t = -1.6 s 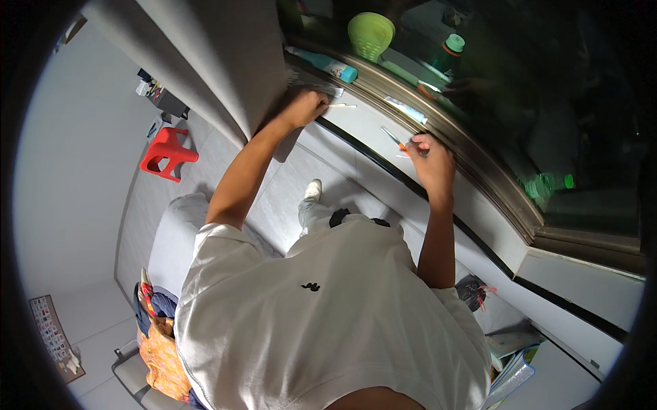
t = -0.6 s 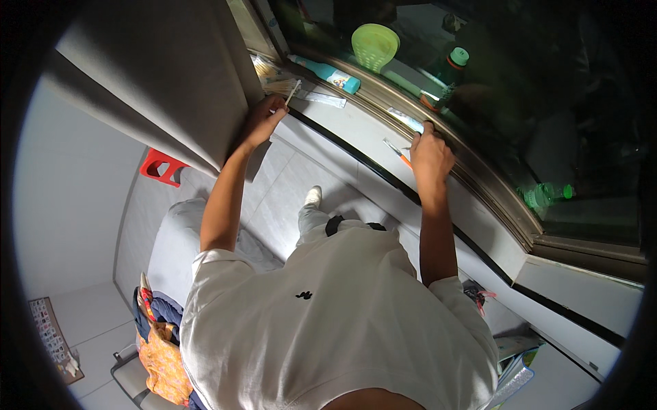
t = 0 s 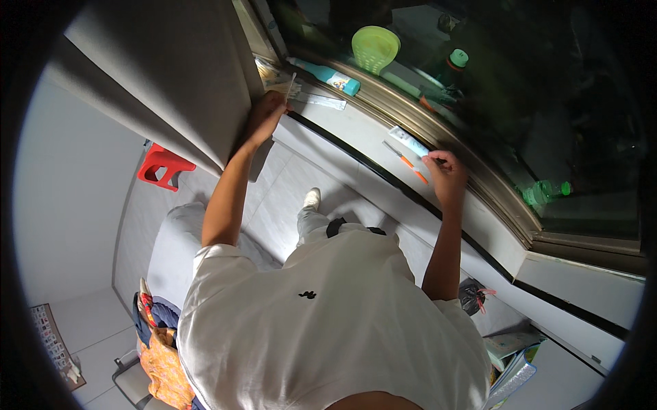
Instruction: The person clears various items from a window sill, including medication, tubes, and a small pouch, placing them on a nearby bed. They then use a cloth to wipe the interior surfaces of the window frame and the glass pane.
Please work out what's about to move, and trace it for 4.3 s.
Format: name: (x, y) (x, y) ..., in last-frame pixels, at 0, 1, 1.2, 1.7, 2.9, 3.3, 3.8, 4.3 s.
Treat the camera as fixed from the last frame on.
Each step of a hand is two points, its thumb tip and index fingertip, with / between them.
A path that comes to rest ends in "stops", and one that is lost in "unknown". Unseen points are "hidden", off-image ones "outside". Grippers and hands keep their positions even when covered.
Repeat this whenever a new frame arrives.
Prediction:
teal spray bottle: (331, 77) (331, 77) (332, 79) (337, 81) (337, 92) (371, 181) (376, 177) (376, 218)
white ointment tube: (410, 141) (408, 150) (406, 152) (415, 140) (422, 151) (434, 189) (425, 178) (428, 215)
orange-handled metal tool: (407, 162) (401, 157) (400, 158) (399, 164) (414, 154) (429, 186) (417, 171) (417, 211)
single cotton swab: (292, 85) (304, 55) (306, 53) (303, 49) (313, 61) (358, 157) (367, 156) (363, 203)
small clear plastic cup: hidden hidden hidden hidden (421, 184) (440, 222) (434, 210) (440, 242)
left hand: (285, 105)/(286, 101) (318, 72)/(305, 80) (326, 68)/(304, 67) (338, 67)/(290, 59) (344, 95)/(341, 91) (375, 198)/(367, 169) (381, 199)/(379, 170) (385, 237)/(375, 214)
right hand: (426, 159)/(430, 158) (413, 168)/(418, 152) (411, 168)/(418, 153) (400, 160)/(400, 157) (427, 139)/(402, 160) (448, 170)/(416, 201) (446, 156)/(410, 192) (439, 190)/(413, 232)

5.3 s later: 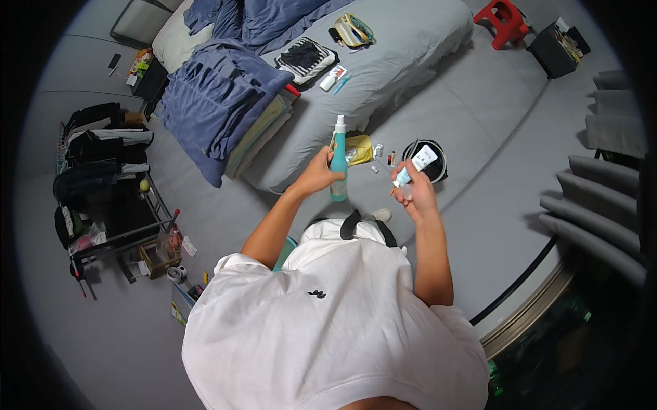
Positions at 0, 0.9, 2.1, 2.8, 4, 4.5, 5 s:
teal spray bottle: (339, 161) (323, 47) (330, 45) (330, 45) (330, 45) hidden hidden
white ointment tube: (415, 165) (340, 144) (350, 59) hidden hidden hidden hidden
single cotton swab: (333, 139) hidden (312, 100) hidden hidden hidden hidden
small clear plastic cup: (407, 192) hidden (360, 69) hidden hidden hidden hidden
gray pleated curtain: (597, 215) (597, 215) (597, 215) (597, 215) (597, 215) (597, 215) (628, 240)
left hand: (343, 175)/(339, 157) (324, 46)/(319, 55) (322, 117)/(314, 108) (365, 133)/(365, 132) (497, 204)/(497, 202) (533, 192)/(531, 184) (558, 144)/(559, 144)
right hand: (412, 159)/(401, 169) (346, 136)/(346, 143) (366, 63)/(362, 67) (387, 200)/(388, 209) (478, 239)/(474, 239) (521, 207)/(521, 205) (593, 152)/(603, 173)

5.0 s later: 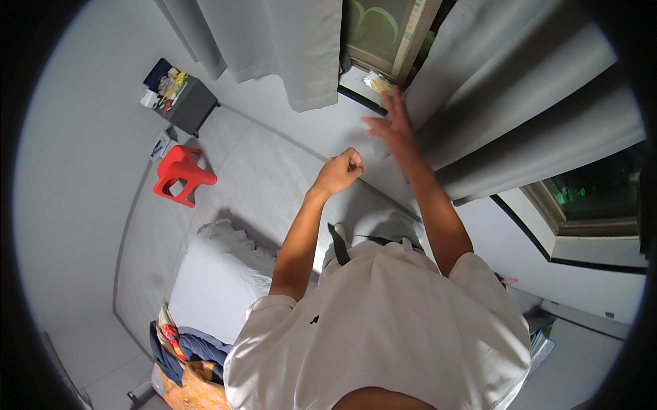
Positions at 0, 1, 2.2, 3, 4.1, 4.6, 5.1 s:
bagged cotton swabs: (378, 84) (378, 84) (403, 91) (400, 81) (398, 112) (385, 140) (390, 208)
flat white sachet: hidden (437, 121) (432, 129) (408, 130) (416, 153) (407, 183) (396, 263)
small black stick: hidden hidden hidden (402, 132) (408, 158) (406, 186) (400, 257)
gray pleated curtain: (518, 108) (556, 164) (503, 129) stops
left hand: (364, 170)/(358, 163) (398, 120)/(397, 91) (394, 118)/(394, 101) (389, 98)/(389, 94) (384, 113)/(394, 110) (372, 135)/(389, 130) (376, 191)/(393, 191)
right hand: (372, 128)/(386, 95) (448, 136)/(456, 126) (443, 147)/(448, 137) (406, 140)/(411, 133) (412, 159)/(410, 158) (409, 191)/(405, 185) (401, 261)/(401, 257)

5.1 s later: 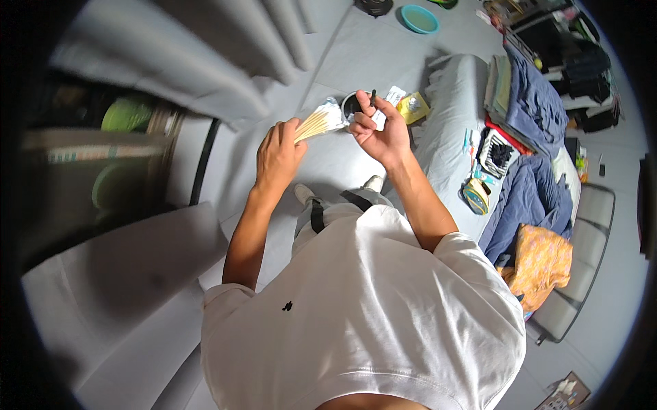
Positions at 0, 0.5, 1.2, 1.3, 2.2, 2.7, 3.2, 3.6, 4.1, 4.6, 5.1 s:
bagged cotton swabs: (319, 121) (419, 119) (465, 167) (461, 179) (459, 216) (459, 216) (459, 216) (459, 216) (459, 216) (459, 216) hidden
flat white sachet: (388, 106) (478, 143) (478, 208) (466, 216) (439, 231) (440, 229) (448, 230) (449, 226) (449, 226) (449, 226) hidden
small black stick: (373, 99) (471, 141) (468, 212) (457, 217) (439, 226) (446, 223) (454, 220) (480, 216) (440, 163) hidden hidden
left hand: (300, 140)/(297, 121) (409, 131)/(414, 112) (463, 167)/(465, 160) (460, 177)/(462, 171) (451, 218)/(456, 215) (450, 224)/(453, 224) (460, 219)/(459, 218) (479, 217)/(479, 215) (439, 171)/(438, 164) (389, 122)/(381, 120) (340, 132)/(338, 126)
right hand: (378, 98)/(373, 99) (473, 138)/(471, 140) (473, 204)/(469, 203) (463, 212)/(460, 210) (442, 229)/(441, 224) (446, 227)/(446, 219) (448, 225)/(446, 219) (438, 231)/(436, 232) (448, 206)/(444, 203) (436, 171)/(431, 170) (363, 133)/(356, 134)

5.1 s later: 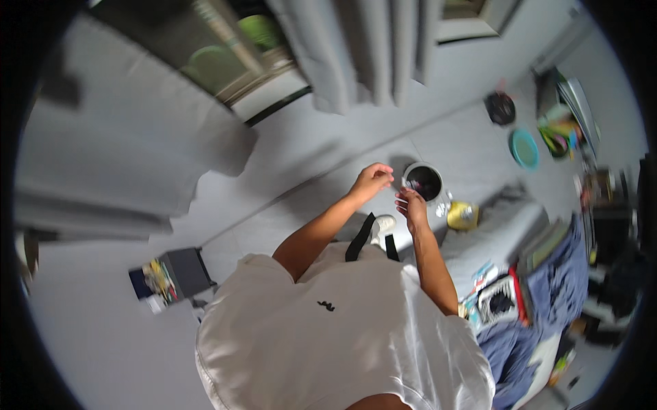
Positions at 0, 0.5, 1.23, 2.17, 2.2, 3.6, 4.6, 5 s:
black and yellow cloth: hidden (225, 125) (239, 112) (260, 102) (271, 94) (273, 97) (431, 58) (341, 122)
gray pleated curtain: (364, 51) (364, 51) (364, 51) (364, 51) (364, 51) (364, 51) (359, 16) (223, 71)
gray wide curtain: (123, 143) (117, 176) (104, 183) (106, 184) (106, 186) (139, 133) stops
left hand: (388, 175)/(391, 170) (223, 115)/(209, 107) (171, 167)/(166, 165) (181, 165)/(178, 166) (181, 166)/(177, 166) (231, 134)/(226, 130) (374, 38)/(302, 19) (278, 84)/(266, 87)
right hand: (405, 193)/(401, 189) (332, 196)/(327, 195) (235, 125)/(237, 119) (261, 116)/(261, 110) (271, 106)/(272, 99) (269, 110)/(278, 102) (428, 57)/(429, 42) (338, 130)/(315, 121)

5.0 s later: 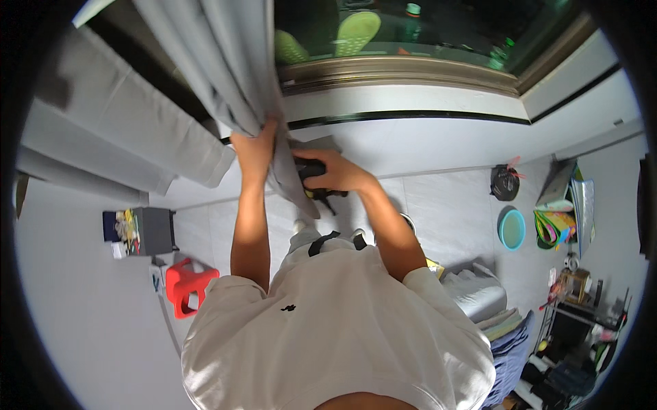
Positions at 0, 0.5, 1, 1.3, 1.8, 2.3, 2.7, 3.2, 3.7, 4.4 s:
black and yellow cloth: (315, 178) (272, 98) (378, 89) (310, 93) (388, 87) (413, 95) stops
gray pleated curtain: (231, 72) (222, 60) (253, 49) (268, 45) (288, 15) (297, 7) (281, 23) (330, 34) (331, 37) (395, 17)
left hand: (268, 116)/(257, 113) (239, 120)/(222, 113) (260, 130)/(242, 116) (283, 116)/(278, 112) (333, 108)/(325, 104) (345, 103)/(339, 101) (335, 108)/(327, 103) (346, 107)/(326, 90) (349, 102)/(334, 89) (341, 117)/(316, 80)
right hand: (312, 181)/(295, 163) (260, 118)/(262, 111) (389, 99)/(402, 99) (320, 110)/(327, 105) (383, 102)/(393, 95) (474, 100)/(477, 95) (473, 94)/(474, 94) (473, 97)/(475, 95) (467, 100)/(468, 98) (378, 134)/(375, 122)

